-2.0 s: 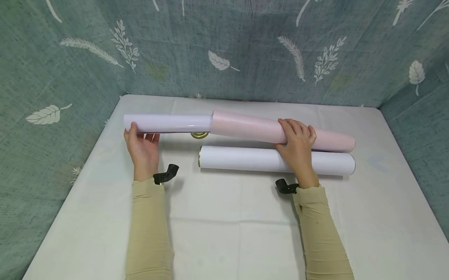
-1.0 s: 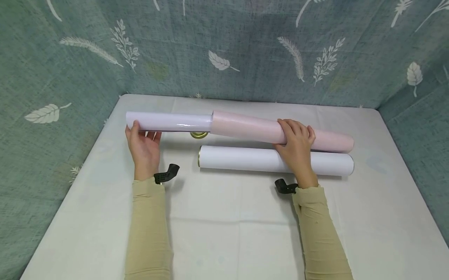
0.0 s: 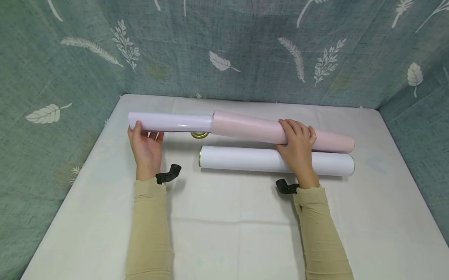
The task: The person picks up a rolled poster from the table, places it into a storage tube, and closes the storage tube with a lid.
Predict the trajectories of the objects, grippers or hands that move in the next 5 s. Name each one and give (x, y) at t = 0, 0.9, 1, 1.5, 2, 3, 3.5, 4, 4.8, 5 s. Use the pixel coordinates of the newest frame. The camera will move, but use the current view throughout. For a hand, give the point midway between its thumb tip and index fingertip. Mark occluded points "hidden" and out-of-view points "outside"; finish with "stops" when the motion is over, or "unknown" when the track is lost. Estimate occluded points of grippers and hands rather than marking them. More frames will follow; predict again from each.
left hand: (130, 120) (132, 120) (131, 121) (131, 120) (131, 120) (131, 120) (132, 119) (134, 118) (137, 117) (138, 117)

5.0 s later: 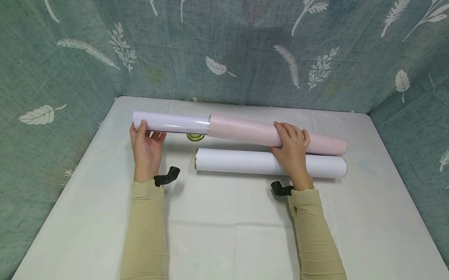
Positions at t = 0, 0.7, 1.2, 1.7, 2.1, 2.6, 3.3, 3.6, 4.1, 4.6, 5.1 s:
rolled white poster: (171, 124) (172, 123) (172, 124) (174, 123) (175, 123) (178, 123) (179, 123) (180, 123) stops
left hand: (135, 120) (136, 119) (133, 120) (136, 120) (136, 121) (142, 120) (144, 120) (146, 120) (150, 121) stops

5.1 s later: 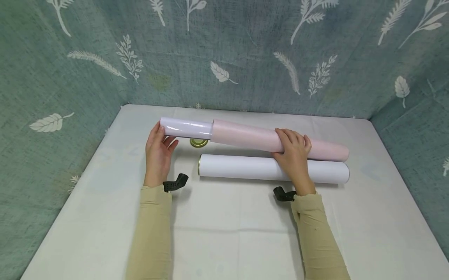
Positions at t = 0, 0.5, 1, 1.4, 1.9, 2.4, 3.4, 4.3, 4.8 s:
rolled white poster: (187, 128) (188, 128) (189, 128) (194, 126) (194, 126) (195, 127) (197, 128) (200, 129) (201, 129)
left hand: (155, 126) (159, 125) (160, 125) (166, 123) (168, 123) (169, 125) (173, 125) (178, 126) (181, 126)

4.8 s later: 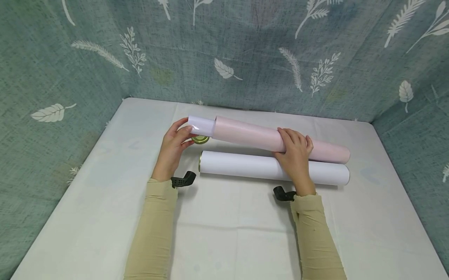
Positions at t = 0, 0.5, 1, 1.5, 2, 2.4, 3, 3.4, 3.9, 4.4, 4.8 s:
rolled white poster: (201, 127) (203, 126) (204, 127) (205, 127) (205, 127) (207, 128) (208, 127) (210, 128) stops
left hand: (181, 123) (183, 123) (186, 124) (187, 124) (189, 125) (192, 126) (193, 127) (196, 127) (197, 128) (199, 129) (201, 130)

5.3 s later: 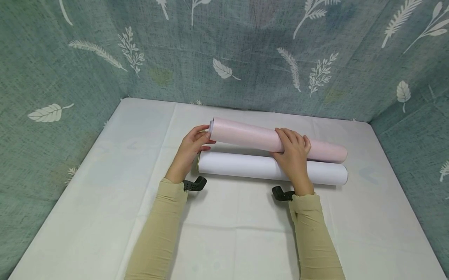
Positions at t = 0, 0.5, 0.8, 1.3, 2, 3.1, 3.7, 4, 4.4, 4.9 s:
round gold lid: (199, 137) (199, 137) (199, 137) (199, 137) (199, 137) (199, 137) (197, 135) (195, 138) (194, 144) (192, 147)
left hand: (201, 130) (202, 130) (202, 130) (202, 131) (203, 132) (183, 130) (188, 142) (188, 146) (188, 152) (187, 147)

